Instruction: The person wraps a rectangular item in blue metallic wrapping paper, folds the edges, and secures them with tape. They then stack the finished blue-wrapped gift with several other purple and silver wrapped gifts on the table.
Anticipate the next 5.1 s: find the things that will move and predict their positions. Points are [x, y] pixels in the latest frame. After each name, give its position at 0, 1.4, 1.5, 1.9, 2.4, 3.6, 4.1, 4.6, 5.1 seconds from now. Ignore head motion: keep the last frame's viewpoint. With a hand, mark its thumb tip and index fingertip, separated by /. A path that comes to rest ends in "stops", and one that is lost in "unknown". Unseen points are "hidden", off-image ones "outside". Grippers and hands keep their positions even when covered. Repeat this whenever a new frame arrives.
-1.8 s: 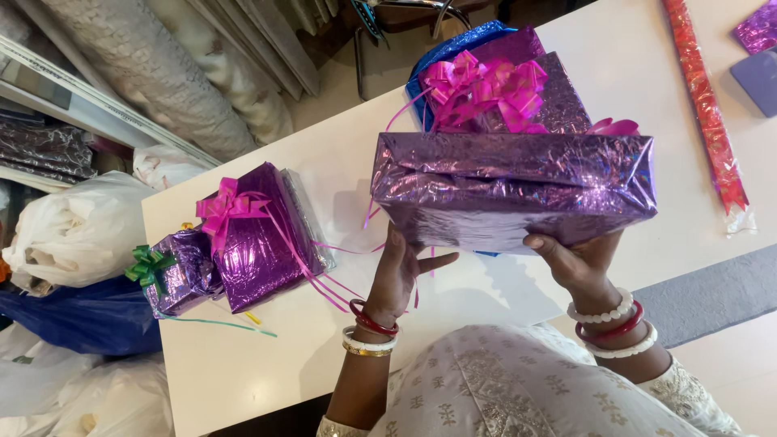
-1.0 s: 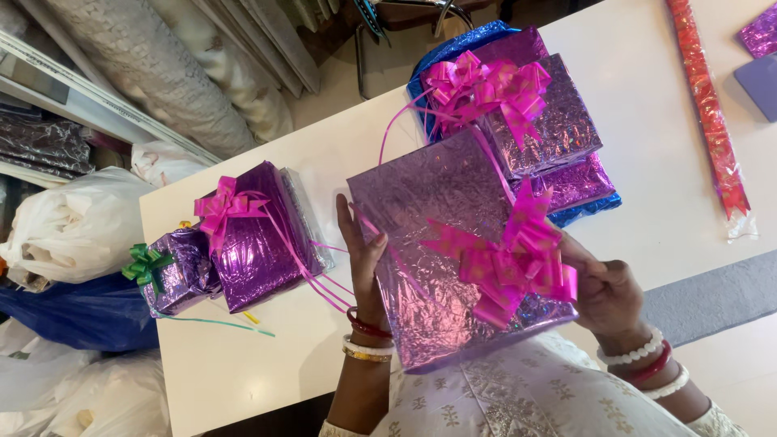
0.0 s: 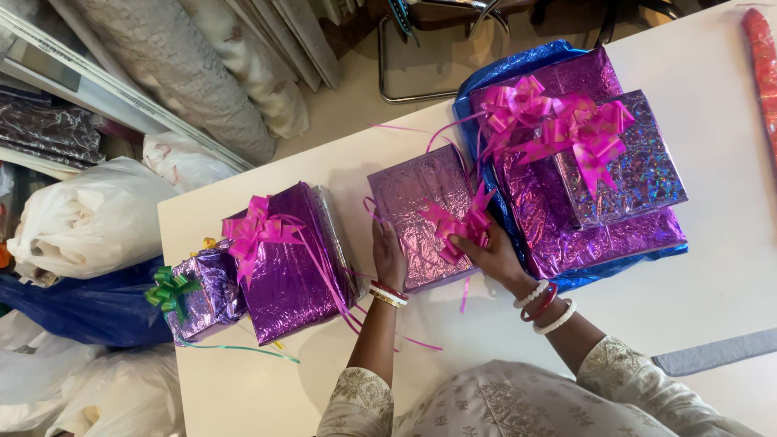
lavender foil gift box with pink bow: [427, 218] [407, 200] stops
magenta foil gift box with pink bow: [287, 262] [410, 186] [431, 169] [490, 174] [489, 225] [506, 275] [517, 254] [502, 247] [510, 282]
left hand: [387, 224]/[380, 209] [393, 252]/[356, 222] [413, 248]/[367, 207] [443, 272]/[396, 197] [402, 263]/[391, 205] [453, 286]/[464, 205] [462, 288]/[435, 214] [437, 274]/[421, 220] [431, 295]/[426, 247]
right hand: [454, 241]/[464, 212] [451, 232]/[472, 185] [478, 225]/[502, 168] [526, 229]/[529, 168] [541, 277]/[521, 231] [563, 317]/[533, 238] [545, 318]/[572, 213] [553, 281]/[555, 220] [570, 279]/[566, 275]

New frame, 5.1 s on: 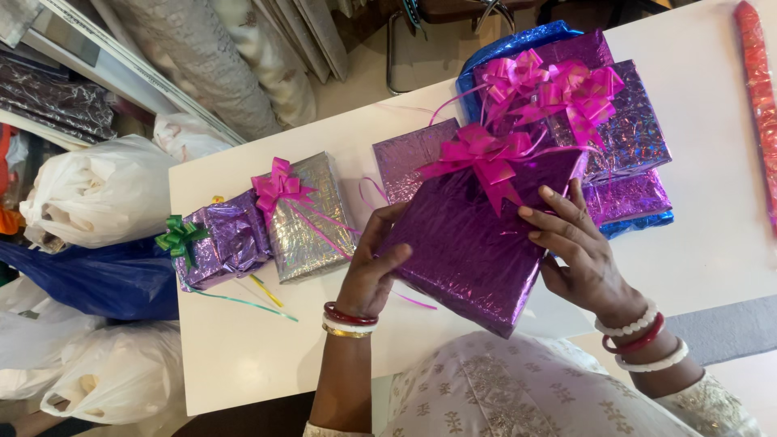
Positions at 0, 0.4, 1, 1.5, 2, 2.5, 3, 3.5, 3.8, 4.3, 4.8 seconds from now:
magenta foil gift box with pink bow: [480, 237] [451, 195] [429, 179] [432, 175] [441, 173] stops
silver holographic gift box with pink bow: [306, 218] [306, 218] [306, 218] [306, 218] [321, 215] [334, 223] [337, 180] [466, 153] [496, 158] [488, 166] [533, 182]
left hand: [407, 248]/[407, 209] [425, 245]/[390, 198] [416, 224]/[385, 190] [391, 226]/[362, 204] [319, 261]/[296, 264] [329, 269]/[315, 264] [324, 263]/[283, 234] [428, 259]/[380, 194] [454, 266]/[400, 196] [425, 247]/[406, 198] [456, 256]/[489, 242]
right hand: [541, 243]/[532, 232] [501, 219]/[505, 184] [464, 200]/[473, 170] [460, 205]/[489, 164] [344, 244]/[360, 218] [350, 254]/[384, 206] [389, 255]/[416, 189] [506, 234]/[549, 164] [536, 242]/[574, 175] [580, 247]/[593, 155] [546, 225]/[524, 196]

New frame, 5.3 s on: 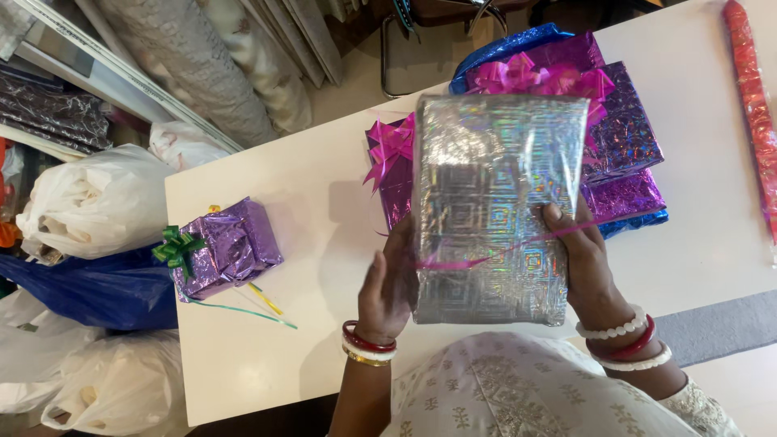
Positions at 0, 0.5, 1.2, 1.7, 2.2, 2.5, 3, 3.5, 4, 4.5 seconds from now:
silver holographic gift box with pink bow: [498, 209] [517, 273] [433, 236] [440, 232] [439, 162] [426, 162] [415, 159] [424, 153] stops
small purple gift with green bow: [225, 250] [225, 250] [225, 250] [225, 250] [225, 250] [225, 250] [225, 250] [225, 250] [240, 245] [354, 200]
left hand: [383, 260]/[411, 215] [428, 299]/[419, 239] [385, 265]/[397, 249] [436, 263]/[474, 262] [404, 218]/[390, 185] [418, 205]/[382, 174] [402, 211]/[371, 187] [183, 309]/[184, 302] [215, 274]/[227, 251] [331, 248]/[332, 198]
right hand: [552, 211]/[546, 184] [550, 287]/[546, 254] [506, 304]/[503, 230] [498, 229]/[479, 221] [473, 132]/[467, 126] [455, 143]/[455, 125] [455, 157]/[471, 120] [318, 310]/[293, 235] [263, 312]/[277, 234] [380, 269]/[383, 211]

